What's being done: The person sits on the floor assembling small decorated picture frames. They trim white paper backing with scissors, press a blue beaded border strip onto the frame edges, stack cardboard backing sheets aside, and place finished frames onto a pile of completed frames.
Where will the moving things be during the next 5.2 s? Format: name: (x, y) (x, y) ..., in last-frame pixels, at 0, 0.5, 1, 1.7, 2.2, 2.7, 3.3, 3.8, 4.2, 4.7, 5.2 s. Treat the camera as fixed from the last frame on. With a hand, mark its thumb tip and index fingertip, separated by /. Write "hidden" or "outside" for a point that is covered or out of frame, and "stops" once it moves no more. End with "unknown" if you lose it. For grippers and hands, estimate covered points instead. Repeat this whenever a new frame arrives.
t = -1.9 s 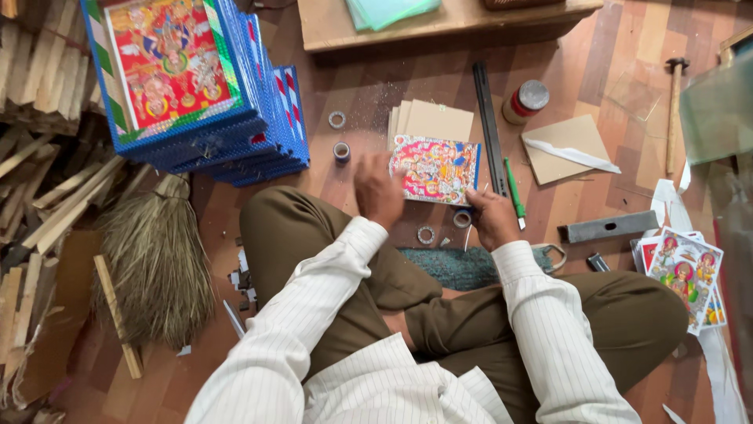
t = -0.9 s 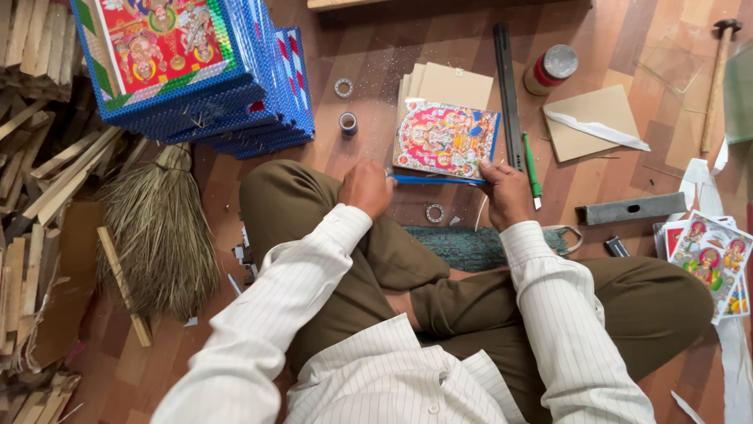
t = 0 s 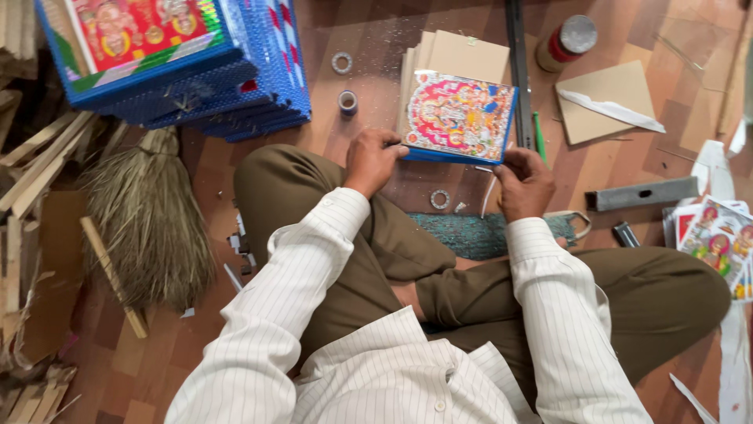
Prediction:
left hand: (404, 148)/(397, 138) (405, 144)/(399, 141) (406, 142)/(399, 141) (405, 144)/(399, 141) (403, 145)/(398, 143) (411, 153)/(409, 156) (450, 101)/(426, 53) (418, 86)/(417, 91) (418, 86)/(418, 90) (432, 84)/(412, 71) (463, 101)/(447, 100)
right hand: (498, 167)/(506, 152) (499, 160)/(504, 157) (498, 160)/(504, 158) (503, 156)/(508, 144) (439, 143)/(471, 149) (428, 145)/(426, 150) (506, 146)/(512, 136) (496, 136)/(504, 118) (505, 113)/(507, 117) (506, 113)/(504, 120) (507, 112)/(516, 98)

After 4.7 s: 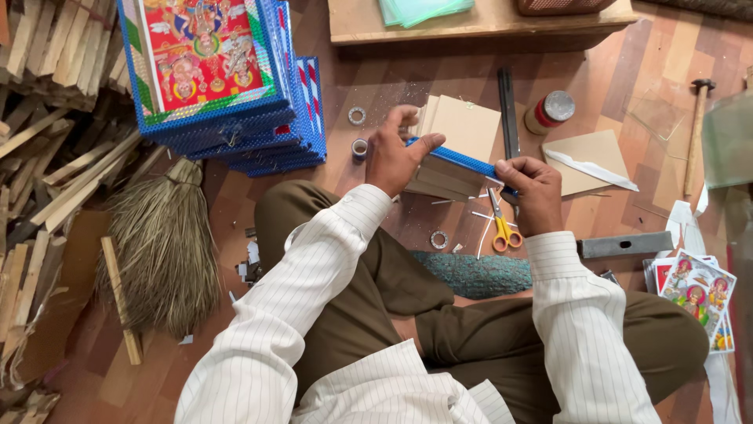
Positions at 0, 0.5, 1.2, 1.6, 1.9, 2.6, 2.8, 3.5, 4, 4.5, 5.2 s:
roll of shiny blue border tape: (509, 196) hidden hidden hidden hidden hidden hidden hidden (465, 228) (457, 233) (444, 236)
left hand: (441, 137)/(424, 125) (465, 152)/(451, 151) (451, 173)/(463, 152) (441, 159)/(444, 152) (416, 146)/(417, 136) (480, 159)/(405, 135) (454, 140)/(414, 126) (434, 123)/(427, 111) (464, 252)/(462, 237) (463, 250)/(459, 239) (445, 251)/(444, 245)
right hand: (501, 164)/(499, 170) (502, 163)/(510, 153) (476, 169)/(473, 154) (476, 168)/(470, 155) (476, 168)/(472, 156) (494, 164)/(489, 164) (496, 162)/(486, 168) (508, 174)/(508, 162) (479, 199)/(470, 199) stops

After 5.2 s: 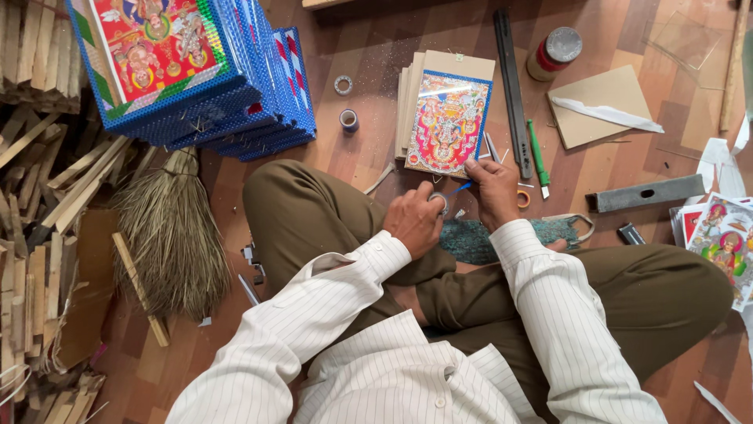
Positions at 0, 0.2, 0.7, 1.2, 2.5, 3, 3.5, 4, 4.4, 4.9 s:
small deity picture frame: (448, 124) (448, 125) (449, 124) (448, 124) (450, 124) (449, 123) (448, 123) (471, 94) (455, 111) (468, 112)
roll of shiny blue border tape: (438, 203) (396, 180) (393, 167) hidden hidden hidden hidden (471, 176) (481, 160) (496, 139)
left hand: (439, 219)/(437, 212) (422, 195)/(411, 193) (405, 175)/(399, 161) (408, 169)/(404, 162) (410, 165)/(404, 164) (417, 170)/(411, 172) (417, 171)/(417, 175) (447, 143)/(430, 101) (448, 107)/(433, 83) (471, 93)/(462, 94)
right hand: (470, 161)/(466, 164) (470, 163)/(465, 165) (481, 163)/(474, 162) (472, 180)/(474, 173) (472, 177)/(476, 172) (484, 164)/(490, 153) (428, 169)/(437, 173) (479, 156)/(481, 147) (492, 117)/(496, 109) (479, 127)/(490, 105)

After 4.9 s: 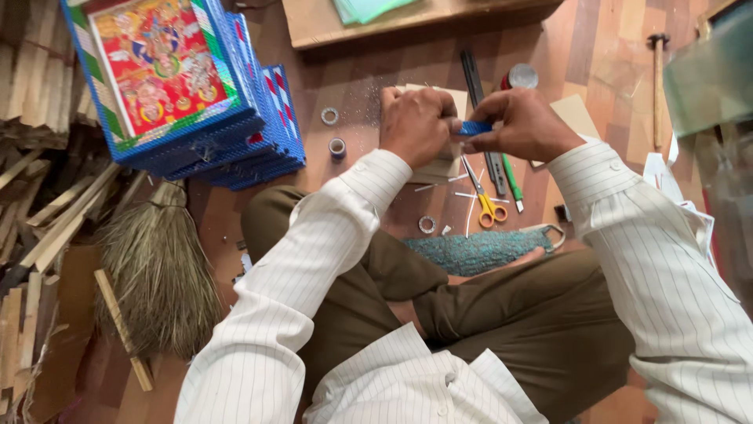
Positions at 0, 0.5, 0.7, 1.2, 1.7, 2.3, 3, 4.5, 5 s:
small deity picture frame: (456, 135) (446, 130) (441, 129) (445, 130) (443, 124) (439, 135) (433, 137) (437, 140) (440, 138)
roll of shiny blue border tape: (481, 158) (493, 138) (494, 140) (497, 129) (498, 125) (497, 137) hidden (494, 140) (493, 140)
thin metal blade: hidden hidden hidden hidden hidden (465, 166) (456, 139) (441, 130) (491, 139)
left hand: (459, 119)/(451, 120) (444, 117)/(431, 106) (424, 116)/(419, 112) (420, 111)/(418, 111) (419, 112)/(417, 112) (420, 126)/(418, 125) (420, 128)/(417, 129) stops
right hand: (466, 148)/(474, 129) (471, 115)/(476, 117) (470, 114)/(475, 119) (459, 200)/(468, 206) (494, 187)/(491, 186) (476, 167)/(476, 155) (462, 138)/(463, 129) (443, 170)/(443, 157) (494, 163)/(500, 150)

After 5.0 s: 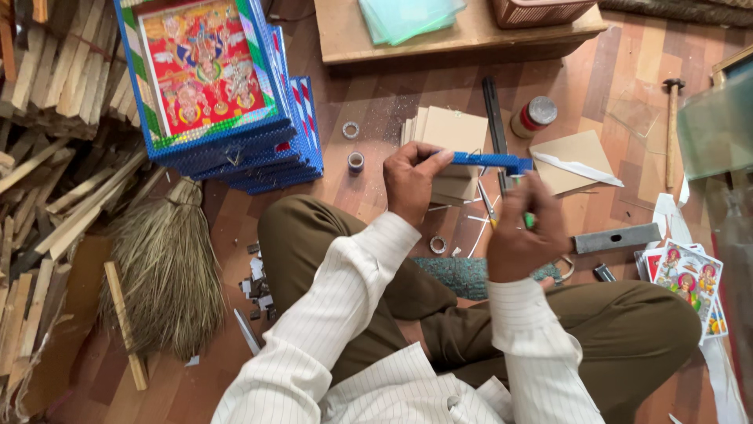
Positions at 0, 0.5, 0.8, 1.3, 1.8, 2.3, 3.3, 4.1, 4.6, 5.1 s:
left hand: (447, 154)/(444, 155) (446, 144)/(444, 145) (451, 142)/(451, 142) (462, 144)/(458, 148) (463, 140)/(457, 145) (455, 133)/(456, 128) (466, 152)/(454, 125) (462, 154)/(482, 127) (458, 151)/(483, 117) (471, 134)/(466, 138)
right hand: (519, 191)/(526, 179) (543, 177)/(542, 177) (492, 152)/(493, 145) (496, 150)/(497, 149) (482, 162)/(483, 151) (481, 162)/(486, 152) (497, 152)/(497, 138) (432, 207)/(449, 206) (434, 207)/(448, 202) (480, 159)/(492, 137)

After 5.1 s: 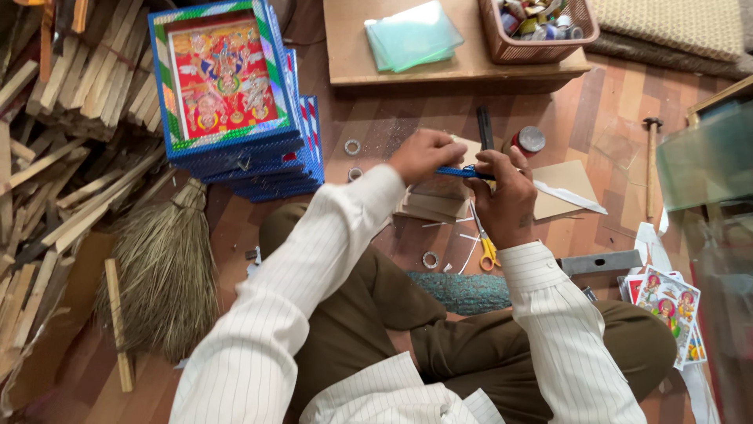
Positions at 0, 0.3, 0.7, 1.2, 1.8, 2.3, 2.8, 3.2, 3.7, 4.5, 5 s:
small deity picture frame: (453, 179) (451, 181) (454, 178) (465, 175) (463, 166) (438, 198) (438, 196) (438, 193) (442, 189) stops
roll of shiny blue border tape: hidden hidden hidden hidden (505, 210) (455, 243) (452, 245) (446, 244) hidden hidden hidden
left hand: (464, 154)/(460, 158) (471, 166)/(464, 165) (457, 147)/(455, 145) (453, 168)/(457, 159) (417, 145)/(409, 134) (455, 268)/(458, 253) (458, 258)/(451, 247) (452, 259)/(443, 254) (396, 214)/(375, 208) (399, 208)/(394, 201) (400, 206)/(395, 201)
right hand: (471, 176)/(482, 157) (472, 178)/(482, 157) (471, 178)/(473, 165) (485, 179)/(485, 168) (508, 184)/(504, 181) (475, 217)/(467, 216) (465, 218)/(464, 222) (464, 216)/(459, 219) (468, 212)/(465, 217) (471, 228)/(477, 223) (472, 227)/(477, 224)

